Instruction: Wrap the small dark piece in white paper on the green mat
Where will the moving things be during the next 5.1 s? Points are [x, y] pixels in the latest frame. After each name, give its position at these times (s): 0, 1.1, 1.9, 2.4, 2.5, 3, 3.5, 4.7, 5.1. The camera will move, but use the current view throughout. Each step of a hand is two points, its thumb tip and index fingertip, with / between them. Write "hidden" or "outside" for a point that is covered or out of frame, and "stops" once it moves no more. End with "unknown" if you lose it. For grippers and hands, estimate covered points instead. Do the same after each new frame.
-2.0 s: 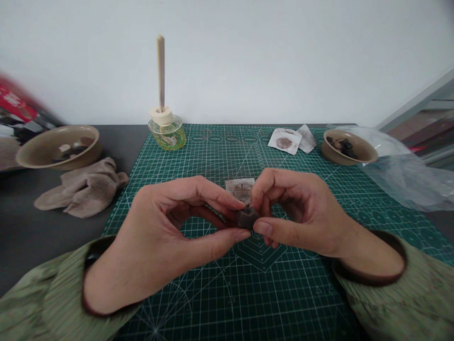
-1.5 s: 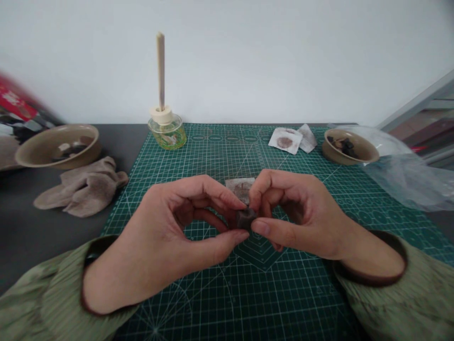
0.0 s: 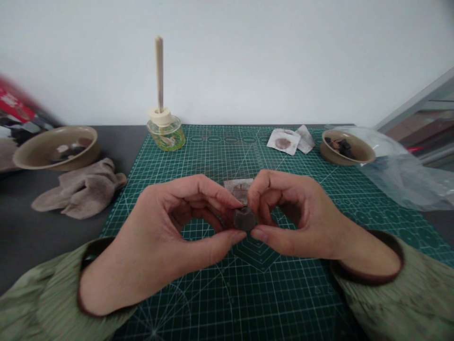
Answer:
left hand: [244, 235]/[242, 217] [246, 234]/[241, 215] [248, 230]/[244, 207] [241, 230]/[245, 208] [242, 231]/[244, 209] [241, 229]/[243, 210] [241, 228]/[246, 211] [245, 236]/[247, 222] [248, 237]/[249, 223]
right hand: [240, 254]/[253, 220] [236, 249]/[256, 221] [242, 246]/[246, 208] [243, 236]/[246, 208] [243, 234]/[248, 208] [241, 241]/[248, 210] [241, 243]/[248, 210] [244, 229]/[257, 218] [244, 217]/[261, 227]

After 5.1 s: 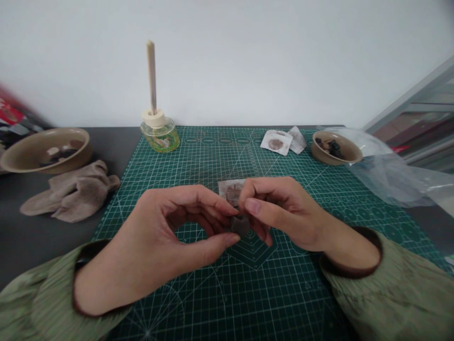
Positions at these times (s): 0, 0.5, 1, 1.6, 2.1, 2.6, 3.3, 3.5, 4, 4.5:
small dark piece: [240, 224] [239, 224] [240, 225] [236, 198] [242, 193] [239, 193] [238, 192] [238, 192] [241, 194] [233, 195]
left hand: [240, 236]/[240, 222] [238, 236]/[238, 221] [235, 235]/[237, 219] [235, 214]/[236, 192] [223, 217]/[230, 194] [224, 217]/[229, 194] [222, 217]/[227, 195] [222, 218]/[227, 193] [223, 220]/[227, 197] [223, 222]/[234, 202]
right hand: [235, 216]/[252, 225] [234, 257]/[250, 229] [238, 257]/[251, 230] [232, 211]/[241, 196] [239, 199]/[240, 191] [240, 195]/[240, 190] [239, 195]/[238, 192] [239, 194]/[238, 192] [237, 197]/[237, 194] [234, 196]/[234, 194]

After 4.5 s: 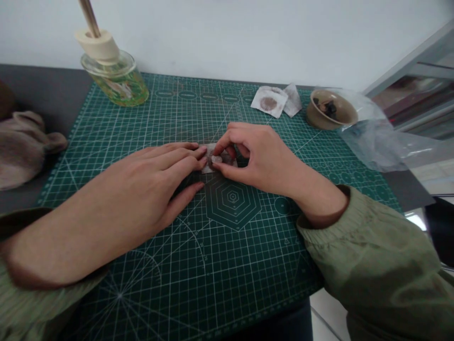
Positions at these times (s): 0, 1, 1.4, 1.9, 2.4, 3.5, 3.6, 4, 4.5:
small dark piece: [216, 160] [222, 160] [227, 153] [217, 163] [219, 151] [212, 164] [213, 165] stops
stained white paper square: [214, 158] [217, 159] [220, 158] [214, 158] [217, 157] [205, 139] stops
left hand: [203, 186]/[218, 166] [200, 189]/[217, 160] [201, 189]/[216, 165] [203, 189]/[215, 162] [203, 188]/[217, 164] [204, 170]/[206, 155] [206, 174]/[207, 155] [203, 173]/[208, 161] [207, 177]/[211, 159]
right hand: [218, 161]/[218, 158] [219, 161]/[218, 157] [219, 159]/[220, 153] [218, 163]/[217, 159] [219, 158]/[218, 154] [214, 194]/[215, 152] [214, 197]/[215, 154] [215, 208]/[213, 155] [211, 170]/[234, 163]

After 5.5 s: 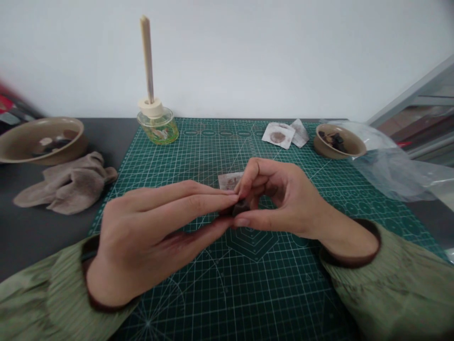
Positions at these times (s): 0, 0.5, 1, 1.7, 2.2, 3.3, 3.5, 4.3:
right hand: [231, 243]/[242, 201] [232, 199]/[235, 189] [236, 193]/[233, 187] [235, 230]/[240, 194] [234, 234]/[240, 195] [238, 227]/[241, 195] stops

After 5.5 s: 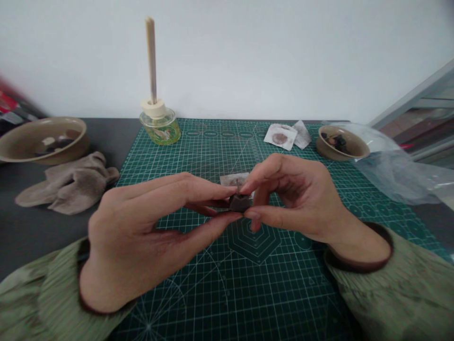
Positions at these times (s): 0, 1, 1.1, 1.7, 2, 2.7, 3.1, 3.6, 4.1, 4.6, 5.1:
small dark piece: [240, 203] [241, 203] [241, 204] [238, 196] [249, 176] [236, 186] [238, 186] [236, 189] [240, 182] [236, 189] [235, 181]
left hand: [233, 210]/[238, 200] [233, 210]/[239, 202] [232, 211]/[237, 201] [235, 207]/[234, 192] [223, 201]/[229, 181] [224, 209]/[232, 186] [225, 213]/[230, 184] stops
right hand: [242, 235]/[246, 197] [240, 237]/[244, 198] [241, 237]/[245, 199] [237, 210]/[237, 189] [254, 182]/[244, 176] [236, 190]/[235, 183] [239, 188]/[236, 183] [234, 192]/[234, 185] [236, 187]/[236, 181] stops

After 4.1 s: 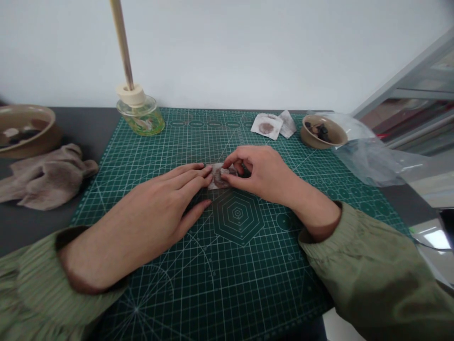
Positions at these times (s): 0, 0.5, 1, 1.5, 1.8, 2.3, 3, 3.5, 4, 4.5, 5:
small dark piece: [225, 172] [221, 179] [219, 171] [218, 176] [214, 179] [216, 193] [217, 194] stops
stained white paper square: [220, 176] [217, 177] [218, 176] [217, 178] [211, 173] stops
left hand: [207, 203]/[216, 177] [207, 204]/[213, 177] [206, 202]/[213, 176] [211, 201]/[213, 179] [213, 189]/[213, 174] [208, 196]/[215, 192] [210, 200]/[216, 193] [208, 207]/[220, 198] [214, 202]/[217, 191] [210, 204]/[217, 193] [212, 202]/[217, 195]
right hand: [221, 178]/[221, 172] [219, 180]/[218, 175] [219, 178]/[219, 172] [210, 182]/[212, 173] [214, 205]/[218, 173] [216, 219]/[216, 182] [212, 189]/[213, 174] [218, 183]/[214, 172] [220, 218]/[219, 187] stops

